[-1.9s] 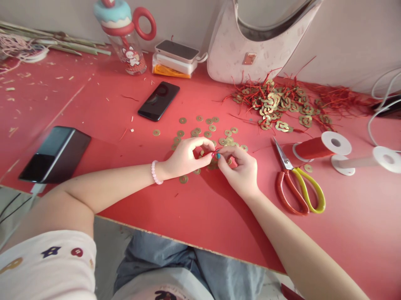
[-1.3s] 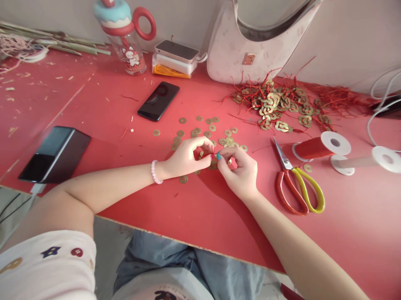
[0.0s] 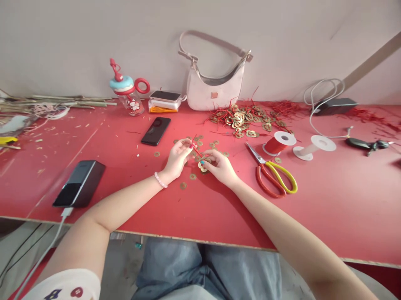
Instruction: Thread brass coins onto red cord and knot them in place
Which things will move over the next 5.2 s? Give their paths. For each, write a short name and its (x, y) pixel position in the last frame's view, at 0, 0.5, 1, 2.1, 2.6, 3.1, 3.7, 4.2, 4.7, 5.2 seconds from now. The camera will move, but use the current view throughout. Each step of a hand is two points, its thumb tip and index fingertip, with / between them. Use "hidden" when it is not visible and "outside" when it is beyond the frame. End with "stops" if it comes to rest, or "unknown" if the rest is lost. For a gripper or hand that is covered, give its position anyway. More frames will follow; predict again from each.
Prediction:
spool of red cord: (278, 143) (278, 143) (278, 143) (278, 143) (258, 142) (227, 140) (259, 136) (291, 144) (288, 142) (281, 144)
length of red cord: hidden hidden hidden hidden hidden hidden (206, 141) (198, 147) (198, 152) (207, 154)
left hand: (192, 146)/(191, 143) (186, 143)/(187, 141) (188, 149)/(190, 144) (197, 157)/(201, 153) (196, 154)/(199, 151) (206, 162)/(209, 161) (167, 135)/(164, 146) (123, 132)/(126, 129) (136, 128)/(143, 126) (165, 135)/(170, 140)

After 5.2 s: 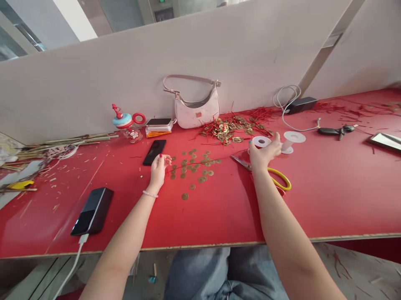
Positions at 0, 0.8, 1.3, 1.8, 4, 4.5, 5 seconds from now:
spool of red cord: (259, 145) (259, 146) (257, 145) (240, 142) (224, 143) (256, 145) (255, 146)
length of red cord: (200, 164) (191, 163) (197, 165) (203, 169) (194, 166) (204, 161) (189, 164)
left hand: (163, 154)/(168, 159) (185, 164)/(189, 165) (157, 155)/(162, 157) (182, 164)/(186, 167) (170, 156)/(170, 160) (167, 156)/(170, 159) (185, 163)/(190, 165)
right hand: (252, 143)/(275, 133) (202, 163)/(196, 162) (250, 146)/(258, 136) (249, 134)/(237, 137) (230, 141)/(223, 138) (250, 145)/(267, 137) (197, 166)/(194, 162)

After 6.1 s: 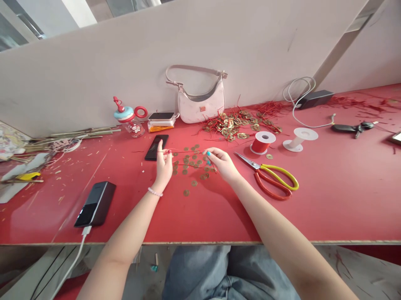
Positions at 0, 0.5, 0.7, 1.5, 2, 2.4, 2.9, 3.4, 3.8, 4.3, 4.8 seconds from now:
length of red cord: (188, 152) (182, 152) (179, 157) (149, 183) (164, 168) (188, 167) (192, 170) (211, 166) (195, 163) (185, 164) (183, 164)
left hand: (170, 151)/(162, 140) (135, 145)/(128, 134) (117, 152)/(115, 141) (78, 175)/(72, 167) (90, 173)/(85, 168) (131, 160)/(129, 149) (144, 156)/(150, 158) (202, 156)/(198, 153) (229, 154)/(230, 164) (229, 159)/(227, 167) (222, 154)/(221, 163)
right hand: (207, 153)/(204, 155) (232, 140)/(230, 140) (241, 138)/(237, 139) (210, 156)/(205, 158) (226, 148)/(220, 147) (247, 157)/(249, 163) (236, 157)/(243, 165) (225, 163)/(232, 170) (229, 159)/(227, 155) (255, 162)/(256, 160) (266, 181)/(274, 185)

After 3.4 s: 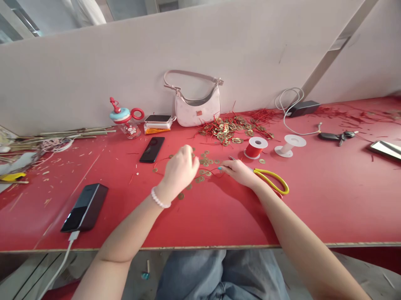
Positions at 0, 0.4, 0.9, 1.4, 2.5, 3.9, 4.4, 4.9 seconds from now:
scissors with red and yellow handles: (264, 179) (264, 179) (258, 178) (260, 183) (259, 188) (259, 172) stops
length of red cord: (207, 170) (191, 167) (181, 167) (179, 167) (178, 167) hidden (170, 165) (171, 164)
left hand: (197, 159)/(194, 156) (224, 158)/(225, 168) (224, 163)/(222, 171) (218, 158)/(217, 167) (221, 164)/(217, 173) unknown
right hand: (221, 166)/(227, 174) (224, 163)/(222, 159) (249, 166)/(250, 165) (259, 185)/(267, 190) (254, 179)/(258, 195) (200, 177)/(197, 162) (197, 184)/(196, 165) (202, 172)/(199, 172)

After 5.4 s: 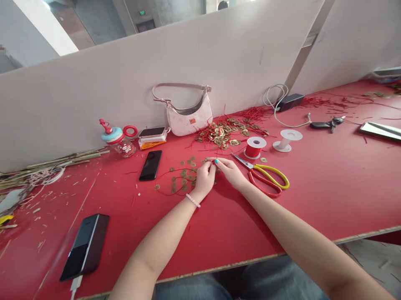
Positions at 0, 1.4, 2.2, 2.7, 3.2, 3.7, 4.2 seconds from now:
length of red cord: (174, 180) (186, 183) (188, 182) (212, 174) (212, 189) stops
left hand: (215, 163)/(217, 170) (160, 161)/(146, 156) (161, 160)/(148, 154) (188, 163)/(191, 158) (188, 163)/(191, 162) (208, 170)/(213, 165) (207, 167)/(210, 167)
right hand: (215, 160)/(208, 159) (220, 156)/(217, 162) (219, 157)/(216, 162) (239, 145)/(235, 148) (236, 147)/(232, 152) (211, 167)/(213, 174) (210, 170)/(210, 176)

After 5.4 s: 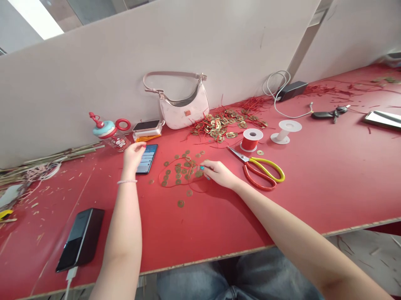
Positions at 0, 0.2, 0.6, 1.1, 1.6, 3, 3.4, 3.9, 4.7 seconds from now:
left hand: (147, 148)/(148, 145) (140, 161)/(140, 153) (144, 166)/(138, 154) (140, 162)/(140, 156) (144, 164)/(138, 154) (148, 162)/(136, 153) (146, 161)/(136, 153) (145, 160)/(136, 153) (140, 159)/(136, 155)

